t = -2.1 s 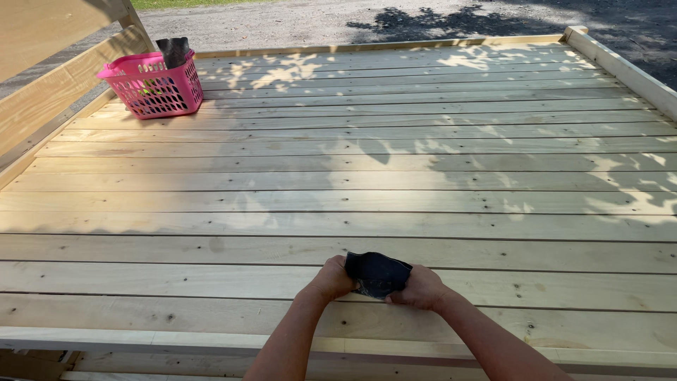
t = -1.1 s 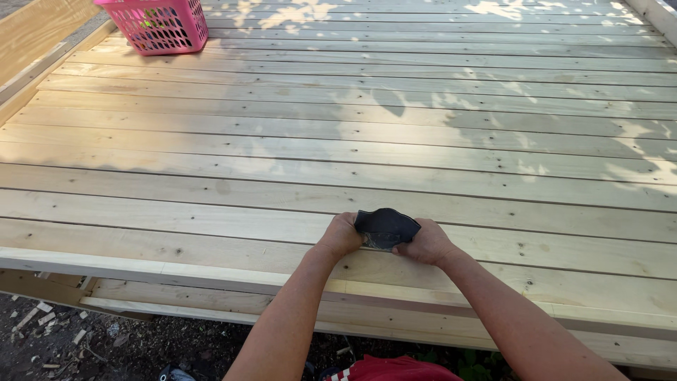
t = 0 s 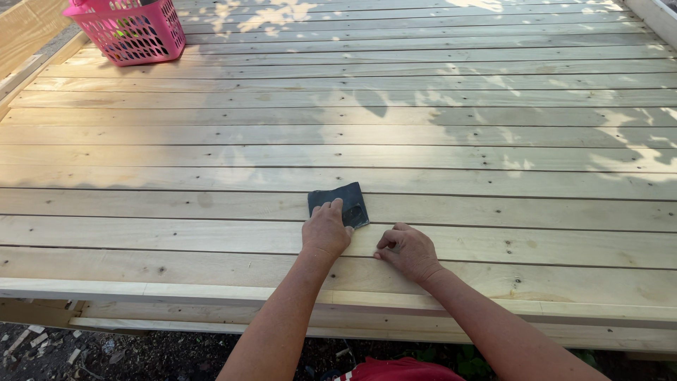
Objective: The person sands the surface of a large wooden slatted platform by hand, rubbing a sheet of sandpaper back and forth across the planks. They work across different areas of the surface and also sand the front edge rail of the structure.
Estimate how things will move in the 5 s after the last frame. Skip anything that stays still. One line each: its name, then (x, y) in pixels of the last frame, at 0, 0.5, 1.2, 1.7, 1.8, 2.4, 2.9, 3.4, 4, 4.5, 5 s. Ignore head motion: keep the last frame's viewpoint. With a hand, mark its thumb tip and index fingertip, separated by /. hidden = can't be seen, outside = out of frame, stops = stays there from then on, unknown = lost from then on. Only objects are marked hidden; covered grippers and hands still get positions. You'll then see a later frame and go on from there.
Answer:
dark gray sandpaper sheet: (338, 206) (319, 213) (258, 223) (272, 218) (273, 216) (287, 208) (261, 200) (256, 201) (287, 180) (432, 206) (388, 200)
left hand: (353, 230)/(338, 200) (327, 237)/(322, 217) (292, 223)/(268, 193) (309, 219)/(294, 195) (313, 218)/(296, 191) (327, 212)/(308, 190) (302, 197)/(284, 174) (286, 204)/(278, 182) (310, 191)/(307, 168) (446, 229)/(456, 204) (402, 225)/(409, 193)
right hand: (373, 254)/(381, 249) (486, 216)/(492, 206) (488, 215)/(502, 190) (485, 217)/(497, 195) (483, 216)/(496, 192) (486, 215)/(496, 191) (495, 222)/(510, 194) (474, 211)/(498, 188) (479, 212)/(502, 188) (491, 212)/(504, 191) (498, 216)/(484, 199)

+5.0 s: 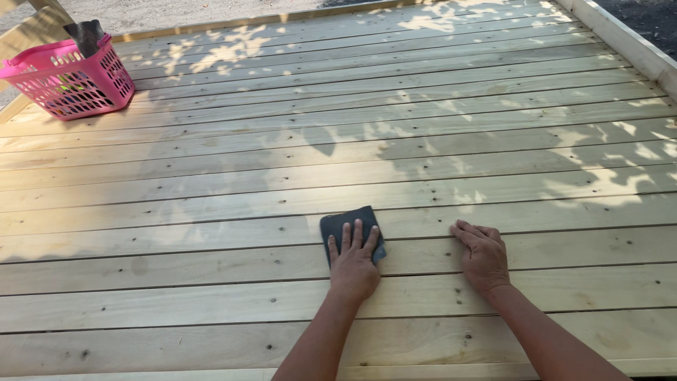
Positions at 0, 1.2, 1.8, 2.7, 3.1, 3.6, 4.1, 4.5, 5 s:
dark gray sandpaper sheet: (352, 235) (318, 325) (354, 323) (300, 317) (369, 314) (334, 314) (306, 314) (171, 318) (150, 322)
left hand: (368, 261)/(374, 225) (334, 356)/(342, 331) (370, 337)/(366, 334) (308, 327)/(306, 327) (374, 335)/(380, 327) (341, 329)/(343, 328) (310, 337)/(315, 327) (183, 330)/(188, 323) (161, 328)/(167, 322)
right hand: (466, 242)/(451, 224) (464, 225)/(461, 210) (462, 218)/(458, 204) (479, 212)/(473, 191) (427, 225)/(429, 201) (404, 237)/(409, 213) (391, 244)/(398, 218) (395, 242)/(402, 217) (399, 242)/(405, 216)

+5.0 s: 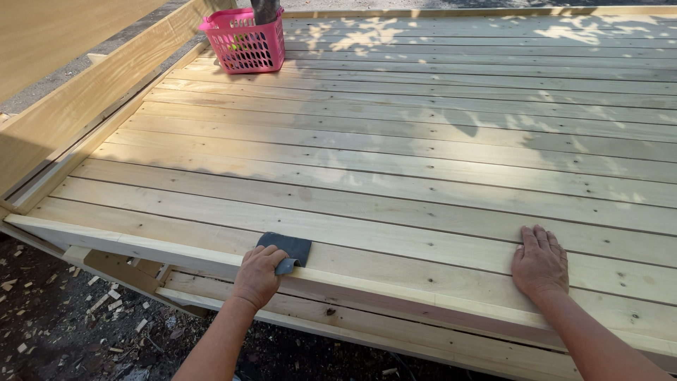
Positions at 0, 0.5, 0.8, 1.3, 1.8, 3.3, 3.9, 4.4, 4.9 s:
dark gray sandpaper sheet: (282, 253) (325, 258) (325, 250) (266, 246) (325, 263) (391, 273) (421, 275) (398, 271) (374, 266)
left hand: (290, 261)/(295, 257) (336, 272)/(338, 257) (341, 275)/(342, 254) (289, 268)/(292, 247) (336, 281)/(350, 253) (421, 293)/(424, 257) (444, 298)/(448, 259) (422, 290)/(425, 256) (403, 273)/(403, 242)
right hand: (515, 236)/(523, 213) (515, 235)/(524, 211) (516, 236)/(525, 213) (515, 237)/(524, 215) (515, 236)/(524, 214) (552, 258)/(540, 229) unknown

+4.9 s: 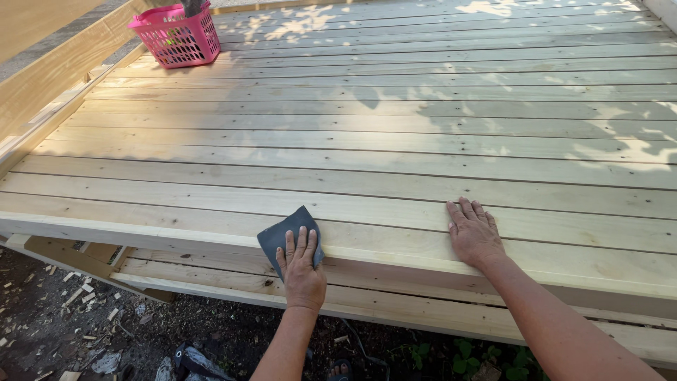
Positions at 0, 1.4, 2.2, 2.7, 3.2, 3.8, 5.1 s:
dark gray sandpaper sheet: (291, 242) (305, 245) (127, 235) (119, 238) (109, 249) (124, 260) (199, 269)
left hand: (320, 248)/(319, 219) (323, 255)/(322, 227) (157, 225)/(148, 204) (136, 229)/(116, 220) (117, 235)/(96, 241) (111, 249)/(131, 244) (193, 260)/(221, 242)
right hand: (441, 215)/(442, 188) (338, 213)/(339, 187) (281, 220)/(278, 196) (249, 222)/(248, 200) (243, 222)/(238, 201) (244, 222)/(241, 201) (269, 227)/(256, 214)

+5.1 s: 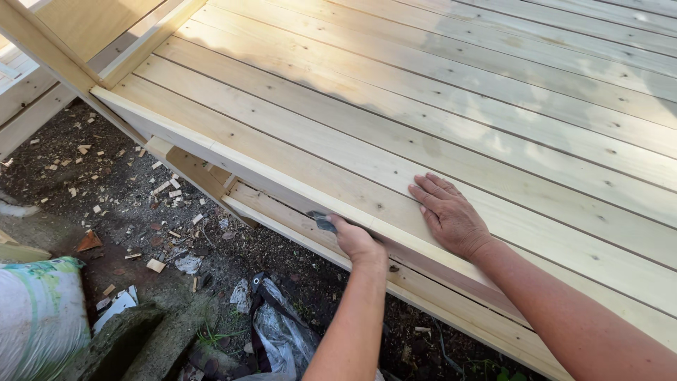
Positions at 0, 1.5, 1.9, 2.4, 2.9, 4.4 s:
dark gray sandpaper sheet: (325, 222) (361, 234) (360, 234) (359, 232) (345, 228) (429, 227)
left hand: (325, 213)/(350, 197) (353, 218)/(370, 205) (348, 217)/(365, 203) (353, 217)/(370, 203) (341, 215)/(359, 202) (463, 250)/(471, 216)
right hand: (421, 204)/(408, 182) (537, 255)/(523, 228) (540, 259)/(528, 232) (547, 260)/(534, 232) (548, 263)/(535, 236) (577, 261)/(559, 238)

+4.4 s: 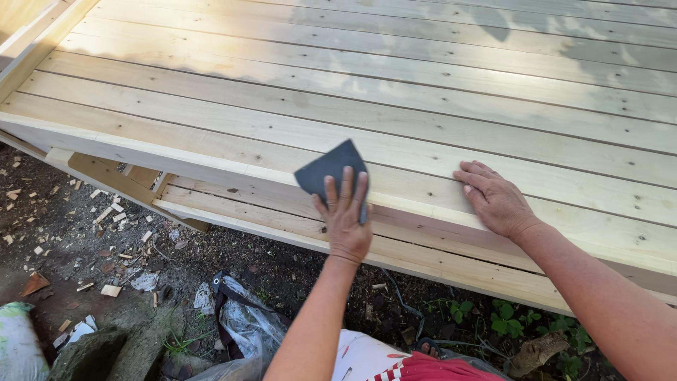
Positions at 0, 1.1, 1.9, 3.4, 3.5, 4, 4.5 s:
dark gray sandpaper sheet: (334, 180) (473, 218) (379, 233) (560, 267) (570, 268) (606, 272) (639, 264)
left hand: (370, 194)/(365, 161) (471, 245)/(506, 220) (360, 250)/(405, 236) (530, 287)/(533, 268) (541, 290)/(548, 270) (571, 288)/(612, 272) (600, 281)/(653, 295)
right hand: (462, 181)/(450, 167) (544, 171)/(524, 171) (565, 172)/(531, 173) outside outside outside outside

